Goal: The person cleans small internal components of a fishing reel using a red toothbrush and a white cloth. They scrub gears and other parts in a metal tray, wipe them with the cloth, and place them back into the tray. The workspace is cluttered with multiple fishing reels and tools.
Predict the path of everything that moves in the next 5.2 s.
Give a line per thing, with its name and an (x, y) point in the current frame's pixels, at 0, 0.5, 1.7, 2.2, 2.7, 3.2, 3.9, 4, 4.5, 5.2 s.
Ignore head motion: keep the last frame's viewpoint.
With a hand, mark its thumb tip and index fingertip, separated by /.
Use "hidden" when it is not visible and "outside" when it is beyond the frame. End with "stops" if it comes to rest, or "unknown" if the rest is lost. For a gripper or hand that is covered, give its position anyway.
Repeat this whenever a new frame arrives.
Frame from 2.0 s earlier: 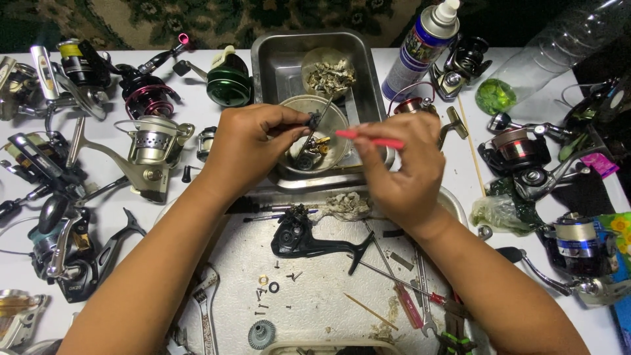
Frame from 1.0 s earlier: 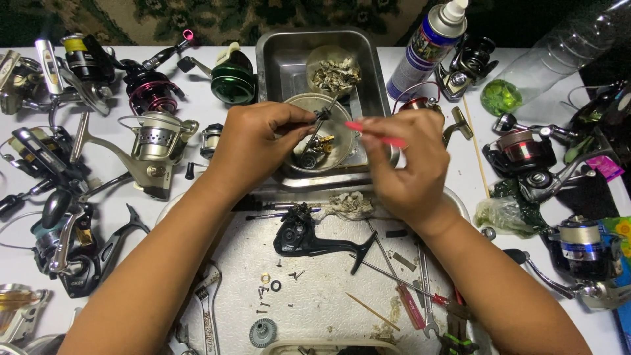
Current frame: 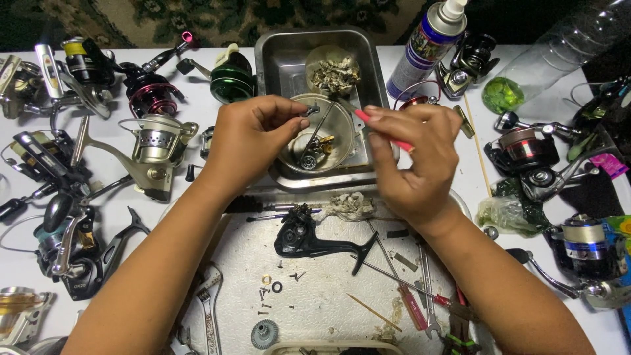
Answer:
red-handled brush: (375, 125) (344, 151) (320, 168) stops
crumpled white cloth: (350, 206) (350, 206) (350, 206) (337, 205) (351, 204) (387, 183) (323, 94) (307, 105) (292, 90) (297, 109)
left hand: (306, 125)/(308, 111) (300, 125)/(307, 112) (297, 132)/(307, 127) (300, 127)/(309, 122) (302, 124)/(306, 110) (307, 130)/(307, 120) (310, 122)/(305, 112) (301, 115)/(298, 102) (315, 138)/(301, 84) (303, 125)/(292, 78)
right hand: (372, 132)/(368, 124) (344, 153)/(341, 144) (382, 115)/(386, 90) (348, 213)/(350, 206) (366, 209)/(364, 204) (390, 171)/(387, 166) (325, 82)/(321, 76) (318, 88)/(302, 88) (306, 100)/(311, 83) (316, 103)/(308, 94)

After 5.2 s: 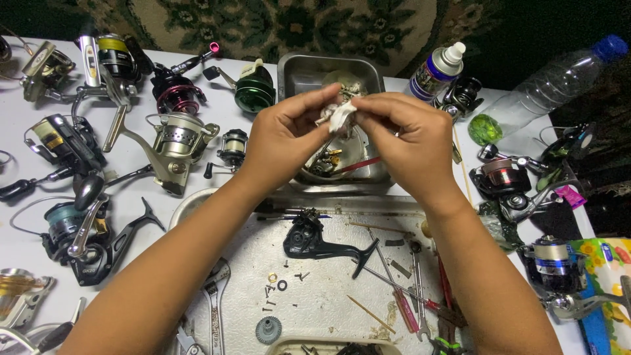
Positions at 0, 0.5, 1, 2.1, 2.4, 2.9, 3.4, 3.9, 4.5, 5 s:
crumpled white cloth: (339, 114) (343, 110) (345, 112) (355, 110) (351, 110) (332, 126) (341, 105) (350, 106) (363, 101) (354, 115)
left hand: (340, 129)/(336, 89) (342, 118)/(345, 90) (332, 110)/(338, 118) (351, 102)/(353, 88) (339, 114)/(340, 92) (336, 123)/(336, 104) (337, 126)/(337, 106) (333, 125)/(337, 108) (341, 133)/(339, 101) (347, 145)/(341, 105)
right hand: (354, 112)/(351, 103) (358, 115)/(356, 95) (344, 124)/(353, 105) (361, 109)/(352, 96) (362, 108)/(353, 101) (345, 127)/(344, 113) (346, 129)/(349, 106) (351, 127)/(354, 114) (372, 115)/(377, 91) (369, 119)/(371, 105)

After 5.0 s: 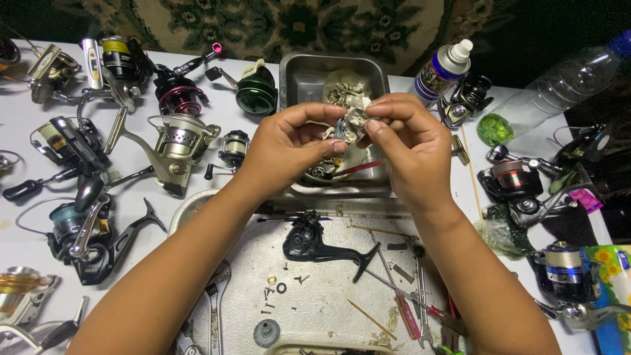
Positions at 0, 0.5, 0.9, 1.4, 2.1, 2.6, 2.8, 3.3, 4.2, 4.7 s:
crumpled white cloth: (355, 116) (376, 124) (394, 154) (375, 139) (365, 146) (372, 148) (379, 149) (383, 146) (370, 156) (359, 148)
small flat silver reel part: (341, 128) (324, 106) (326, 110) (348, 141) (348, 140) (349, 133) (349, 140) (350, 131) (357, 132) (352, 127)
left hand: (347, 147)/(342, 106) (311, 100)/(330, 95) (324, 124)/(329, 102) (348, 159)/(352, 127) (350, 155)/(348, 122) (350, 156)/(348, 116) (350, 156)/(348, 126) (344, 151)/(346, 122) (354, 158)/(352, 110) (352, 153)/(353, 108)
right hand: (370, 121)/(372, 107) (416, 112)/(414, 98) (392, 126)/(392, 100) (360, 137)/(368, 118) (357, 137)/(358, 130) (360, 141)/(360, 138) (361, 139)/(368, 132) (363, 141)/(377, 131) (363, 147)/(377, 129) (352, 141)/(351, 130)

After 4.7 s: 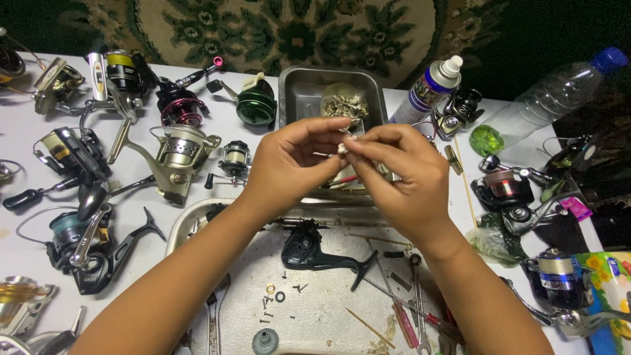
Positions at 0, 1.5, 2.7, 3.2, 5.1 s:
crumpled white cloth: (355, 158) (361, 159) (405, 258) (410, 287) (410, 287)
small flat silver reel part: (349, 138) (343, 141) (340, 141) hidden (259, 327)
left hand: (349, 163)/(349, 120) (339, 148)/(335, 114) (336, 151)/(343, 137) (339, 172)/(336, 154) unknown
right hand: (348, 151)/(348, 141) (366, 144)/(363, 128) (399, 245)/(375, 234) (339, 180)/(335, 158) (403, 177)/(402, 145)

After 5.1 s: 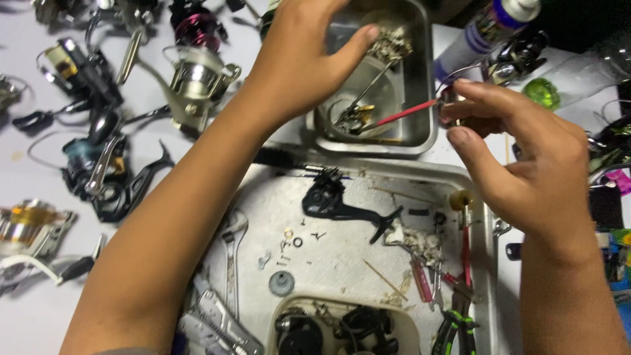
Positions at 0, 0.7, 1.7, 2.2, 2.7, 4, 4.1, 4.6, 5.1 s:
red-handled brush: (392, 117) (418, 123) (431, 137) (432, 137) (431, 117) (426, 108) (429, 108) (436, 109) (420, 112)
small round metal bearing: hidden (362, 129) hidden hidden hidden hidden hidden hidden (397, 75)
right hand: (452, 126)/(461, 84) (415, 132)/(408, 126) (414, 140)/(410, 136) (415, 138)/(411, 134) (412, 120)/(409, 116) (409, 108)/(406, 113) (412, 105)/(408, 112) (420, 104)/(416, 111) (404, 113)/(401, 114)

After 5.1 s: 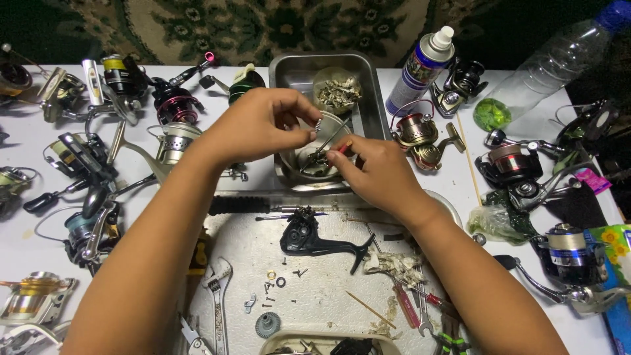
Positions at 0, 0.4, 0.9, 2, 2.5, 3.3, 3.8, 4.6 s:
red-handled brush: (340, 150) (342, 146) (366, 131) (355, 142) (354, 144) (358, 144) (352, 145) (349, 156)
small round metal bearing: (317, 125) (310, 120) (314, 126) (309, 134) stops
left hand: (307, 137)/(318, 123) (305, 135)/(314, 110) (308, 138)/(318, 117) (308, 145)/(314, 125) stops
right hand: (335, 152)/(334, 153) (329, 149)/(329, 149) (370, 132)/(369, 129) (343, 141)/(351, 138) (342, 143)/(348, 142) (342, 141)/(347, 141) (339, 144)/(343, 142) (335, 150)/(335, 148)

